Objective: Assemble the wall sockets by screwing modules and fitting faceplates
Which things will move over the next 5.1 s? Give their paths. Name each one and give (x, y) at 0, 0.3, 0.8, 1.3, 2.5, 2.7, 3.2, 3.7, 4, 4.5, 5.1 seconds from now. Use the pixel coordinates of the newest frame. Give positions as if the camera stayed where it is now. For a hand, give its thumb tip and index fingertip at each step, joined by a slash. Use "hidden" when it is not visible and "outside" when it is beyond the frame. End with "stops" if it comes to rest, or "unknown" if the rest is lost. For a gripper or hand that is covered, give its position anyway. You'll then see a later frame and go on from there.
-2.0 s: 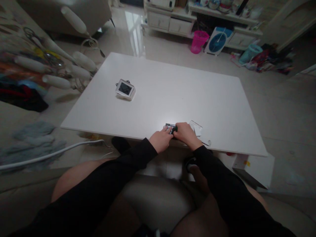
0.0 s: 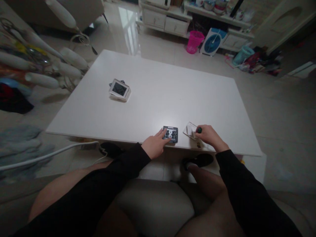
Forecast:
green-handled screwdriver: (200, 132) (197, 132) (191, 131) (202, 119) (181, 114) (181, 114) (182, 115) (181, 115) (180, 116) (181, 116) (182, 116)
left hand: (161, 148)/(171, 138) (161, 146)/(172, 136) (163, 142)/(173, 135) (163, 136)/(168, 124) (168, 137)/(173, 124) (167, 137)/(172, 123) (168, 137)/(171, 124) (169, 131)/(174, 122) (171, 131)/(176, 124) (172, 136)/(175, 126) (171, 137)/(174, 127)
right hand: (197, 133)/(195, 134) (192, 133)/(192, 134) (187, 132)/(187, 133) (199, 117)/(206, 111) (177, 115)/(182, 104) (177, 116)/(182, 103) (178, 117)/(184, 105) (177, 118)/(184, 106) (177, 121)/(183, 110) (179, 122)/(185, 105) (181, 119)/(186, 107)

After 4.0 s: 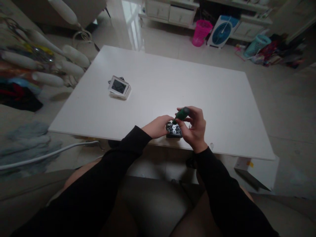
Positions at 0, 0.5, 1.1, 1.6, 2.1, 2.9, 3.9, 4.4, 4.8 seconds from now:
left hand: (171, 131)/(177, 123) (173, 136)/(176, 126) (171, 137)/(175, 126) (168, 137)/(173, 126) (165, 135)/(172, 126) (164, 135)/(173, 126) (169, 137)/(174, 128) (173, 126)/(180, 123) (174, 124)/(176, 123)

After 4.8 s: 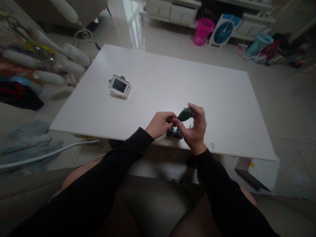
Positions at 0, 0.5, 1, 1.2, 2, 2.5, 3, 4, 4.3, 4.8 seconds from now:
green-handled screwdriver: (183, 117) (182, 116) (181, 115) (181, 114) (184, 117) (182, 116) (195, 113) (197, 115) (197, 115) (194, 116)
left hand: (175, 124)/(177, 123) (176, 125)/(176, 123) (176, 125)/(178, 121) (174, 124)/(178, 120) (174, 125)/(178, 121) (174, 125)/(179, 119) (169, 127)/(170, 126) (166, 126)/(168, 129) (166, 126)/(167, 128) (166, 125)/(167, 126)
right hand: (175, 119)/(187, 104) (176, 119)/(187, 105) (176, 119)/(186, 104) (176, 120)/(187, 105) (176, 119)/(186, 102) (175, 119)/(186, 104) (186, 115)/(200, 100) (190, 114)/(200, 106) (190, 114)/(199, 108) (186, 117)/(195, 111)

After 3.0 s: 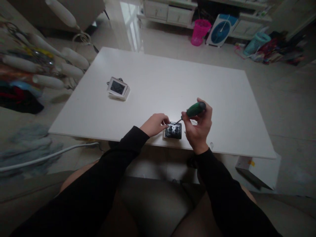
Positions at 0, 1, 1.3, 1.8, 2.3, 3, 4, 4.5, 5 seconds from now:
right hand: (182, 115)/(196, 100) (187, 114)/(196, 106) (187, 114)/(196, 108) (183, 117)/(191, 111) (183, 117)/(190, 110) (183, 116)/(191, 110) (181, 118)/(187, 111) stops

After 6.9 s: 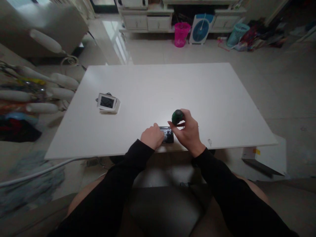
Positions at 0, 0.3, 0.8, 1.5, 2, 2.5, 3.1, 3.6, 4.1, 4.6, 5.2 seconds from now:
green-handled screwdriver: (176, 119) (183, 117) (173, 118) (172, 118) (171, 118) (170, 118) (169, 120) (167, 119) (169, 121) (167, 119) (175, 126)
right hand: (170, 123)/(175, 115) (175, 119)/(179, 108) (166, 119)/(175, 107) (163, 121)/(172, 109) (162, 122)/(171, 109) (163, 122)/(171, 103) (162, 123)/(169, 105) (163, 125)/(168, 106) (159, 124)/(171, 108) (162, 123)/(170, 106) (168, 129)/(167, 122)

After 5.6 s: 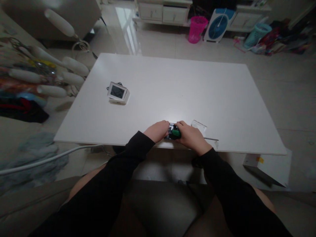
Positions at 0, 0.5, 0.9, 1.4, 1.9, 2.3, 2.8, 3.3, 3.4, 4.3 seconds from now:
green-handled screwdriver: (183, 135) (183, 135) (182, 134) (184, 128) (206, 126) (197, 128) (194, 128) (197, 126) (197, 125) hidden
black socket module: (171, 130) (172, 130) (172, 131) (172, 133) (173, 131) (174, 131) (175, 133) (179, 126) (179, 126) (182, 115)
left hand: (167, 131)/(167, 130) (167, 131)/(167, 131) (167, 129)/(168, 131) (173, 126)/(173, 126) (170, 139)/(171, 128) (169, 138)/(171, 129) (170, 142)/(172, 128) (175, 138)/(183, 114) (177, 138)/(183, 111) (178, 110)/(175, 105)
right hand: (177, 137)/(174, 128) (176, 138)/(174, 127) (176, 138)/(175, 128) (175, 128)/(176, 130) (199, 127)/(199, 126) (192, 129)/(192, 128) (187, 129)/(189, 130) (183, 123)/(186, 126) (183, 122)/(186, 124) unknown

